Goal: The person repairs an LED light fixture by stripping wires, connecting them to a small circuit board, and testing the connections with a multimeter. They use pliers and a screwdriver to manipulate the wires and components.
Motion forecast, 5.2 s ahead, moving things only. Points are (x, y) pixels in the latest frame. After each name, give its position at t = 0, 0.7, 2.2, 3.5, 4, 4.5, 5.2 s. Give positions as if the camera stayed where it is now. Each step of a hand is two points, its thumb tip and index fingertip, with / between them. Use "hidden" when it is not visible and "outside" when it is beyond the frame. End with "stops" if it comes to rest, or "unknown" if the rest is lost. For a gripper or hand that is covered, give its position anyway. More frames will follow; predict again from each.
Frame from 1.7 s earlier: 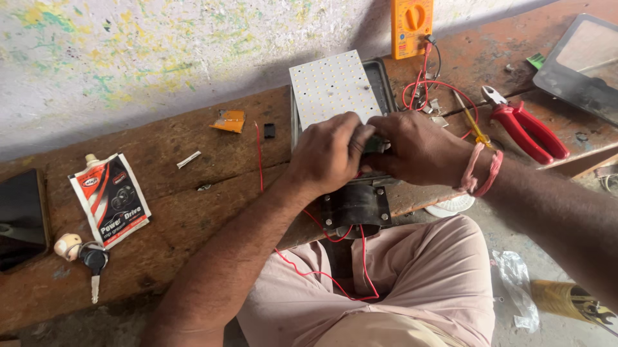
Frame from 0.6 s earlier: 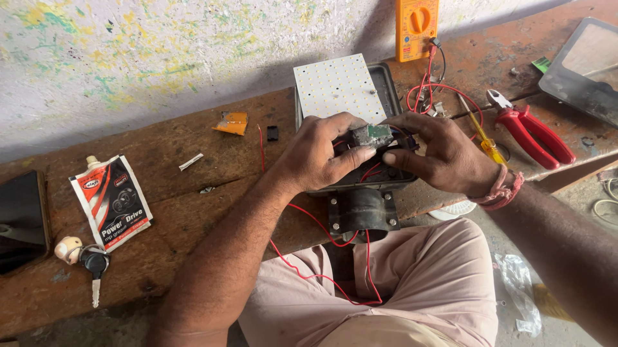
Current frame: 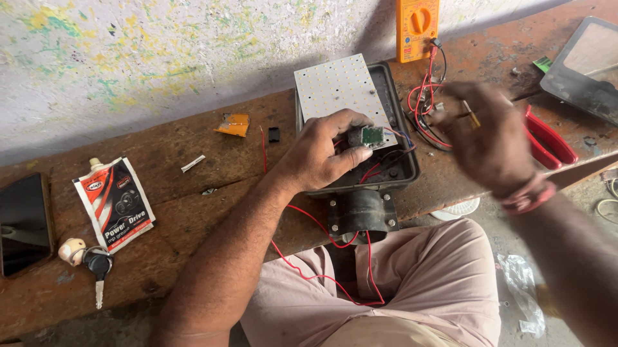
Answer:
red-handled cutting pliers: (543, 137) (541, 106) (431, 165) (428, 168) (463, 169) (443, 183) (432, 173)
left hand: (369, 152)/(370, 125) (370, 147)/(368, 130) (377, 154)/(375, 125) (377, 146)/(373, 125) (361, 135)/(376, 143) (366, 139)/(381, 136) (372, 153)/(384, 133)
right hand: (436, 115)/(446, 90) (537, 131)/(541, 131) (440, 204)/(425, 169) (422, 190)/(428, 199) (480, 189)/(459, 190) (449, 222)/(437, 187) (447, 209)/(430, 178)

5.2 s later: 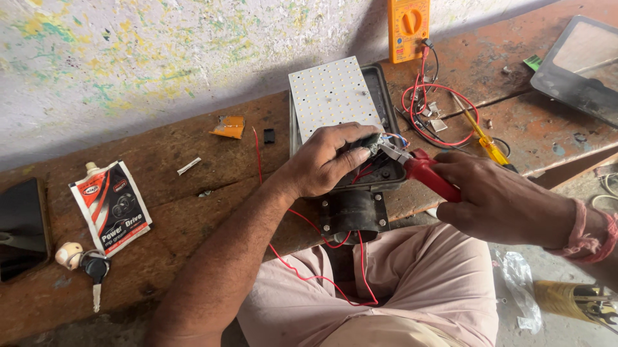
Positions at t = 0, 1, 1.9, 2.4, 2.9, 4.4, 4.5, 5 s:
small LED driver circuit board: (366, 144) (364, 139) (358, 145) (362, 152) (358, 152) (343, 152) stops
red-handled cutting pliers: (425, 172) (444, 174) (519, 123) stops
yellow screwdriver: (486, 143) (486, 143) (486, 143) (486, 143) (486, 143) (486, 143) (486, 143) (502, 141)
left hand: (366, 153)/(377, 133) (352, 139)/(378, 136) (358, 163)/(360, 133) (372, 173)/(366, 141) (363, 163)/(361, 141) (353, 162)/(348, 132) (354, 163)/(347, 135) (361, 164)/(352, 139)
right hand: (441, 207)/(424, 177) (454, 193)/(437, 198) (408, 161)/(414, 127) (384, 162)/(384, 151) (379, 159)/(376, 149) (476, 153)/(490, 150) (494, 157)/(508, 151) (524, 160)/(523, 159)

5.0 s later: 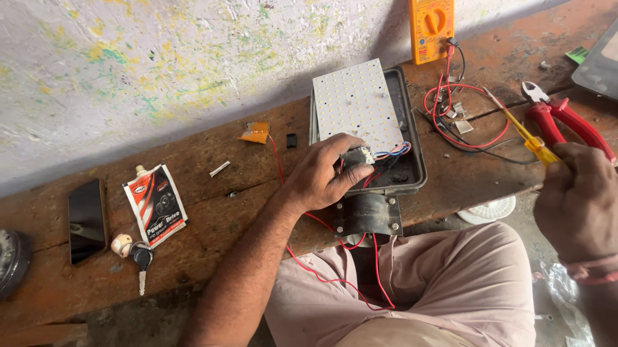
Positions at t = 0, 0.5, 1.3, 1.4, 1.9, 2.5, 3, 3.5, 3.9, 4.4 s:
yellow screwdriver: (533, 144) (449, 210) (429, 219) (424, 220) (424, 221) (442, 206) (433, 221) (426, 222) stops
left hand: (372, 170)/(365, 145) (362, 160)/(358, 144) (375, 163)/(362, 152) (374, 163)/(361, 152) (373, 165)/(363, 155) (373, 171)/(368, 151) (373, 171)/(363, 155) (371, 167)/(365, 157) (370, 170)/(362, 161) (369, 173)/(361, 166)
right hand: (561, 164)/(560, 162) (465, 237)/(465, 209) (444, 243)/(445, 219) (438, 242)/(435, 222) (435, 240)/(430, 221) (458, 226)/(444, 213) (444, 243)/(448, 218) (438, 246)/(439, 225) (450, 243)/(444, 221) (439, 244)/(440, 225)

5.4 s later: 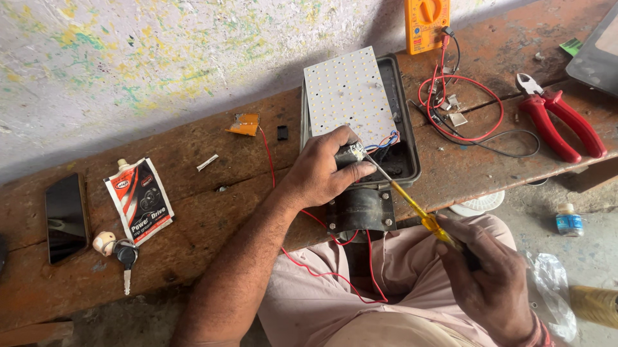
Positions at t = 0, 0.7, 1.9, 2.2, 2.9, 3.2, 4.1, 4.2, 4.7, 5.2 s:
yellow screwdriver: (430, 222) (419, 225) (439, 215) (425, 222) (429, 214) (418, 223) (410, 226) (409, 226) (420, 222) (426, 223)
left hand: (371, 168)/(358, 147) (372, 166)/(358, 149) (373, 173)/(366, 146) (371, 169)/(363, 148) (371, 168)/(362, 155) (370, 167)/(361, 154) (372, 168)/(358, 154) (372, 167)/(358, 153) (371, 171)/(358, 160) (370, 174)/(356, 160)
right hand: (443, 245)/(446, 218) (432, 251)/(435, 226) (460, 239)/(448, 220) (436, 245)/(436, 223) (449, 242)/(442, 221) (429, 248)/(425, 230) (419, 257)/(420, 235) (417, 257)/(417, 236) (429, 248)/(424, 227) (436, 248)/(428, 227)

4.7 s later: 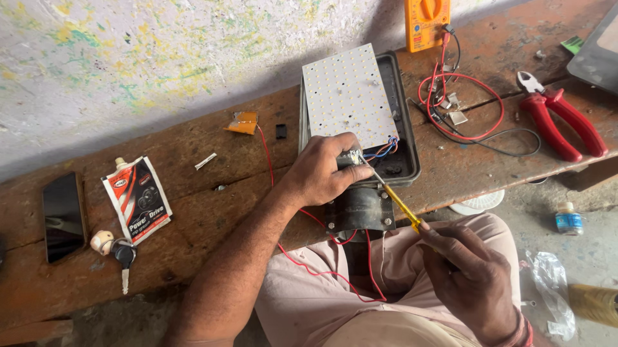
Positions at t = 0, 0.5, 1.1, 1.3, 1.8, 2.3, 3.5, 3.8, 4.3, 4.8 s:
yellow screwdriver: (416, 223) (423, 223) (456, 203) (484, 158) (489, 112) stops
left hand: (368, 171)/(356, 159) (368, 174)/(353, 159) (368, 172)/(363, 140) (365, 170)/(366, 147) (362, 170)/(359, 151) (361, 165)/(360, 157) (350, 157)/(354, 145) (350, 157)/(354, 140) (348, 157)/(355, 140) (359, 161)/(354, 155)
right hand: (427, 247)/(422, 227) (433, 247)/(426, 226) (473, 230)/(478, 200) (496, 180)/(498, 160) (426, 145)/(433, 124) (372, 158)/(376, 156) (433, 102)/(424, 110) (453, 143)/(443, 135) (433, 150)/(436, 138) (426, 152)/(429, 147)

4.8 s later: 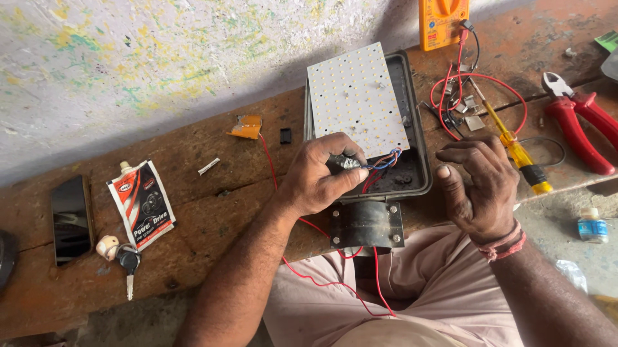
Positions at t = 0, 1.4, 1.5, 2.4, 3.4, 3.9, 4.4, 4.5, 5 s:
small LED driver circuit board: (346, 163) (347, 165) (347, 164) (351, 160) (352, 158) (357, 163) (356, 170) (359, 167) (357, 165)
yellow screwdriver: (510, 142) (510, 142) (510, 142) (512, 153) (421, 252) (426, 246) (441, 235) (432, 243) (430, 257)
left hand: (365, 173)/(360, 165) (347, 174)/(365, 124) (343, 173)/(364, 125) (361, 176)/(369, 142) (370, 173)/(362, 148) (373, 179)/(369, 156) (369, 181)/(367, 164) (366, 177)/(367, 161) (379, 182)/(370, 155)
right hand: (438, 164)/(442, 158) (442, 160)/(449, 157) (442, 160)/(449, 158) (512, 183)/(529, 160) (459, 260)/(458, 228) (469, 257)/(459, 230) (480, 246)/(467, 226) (471, 255)/(455, 234) (458, 263)/(444, 237)

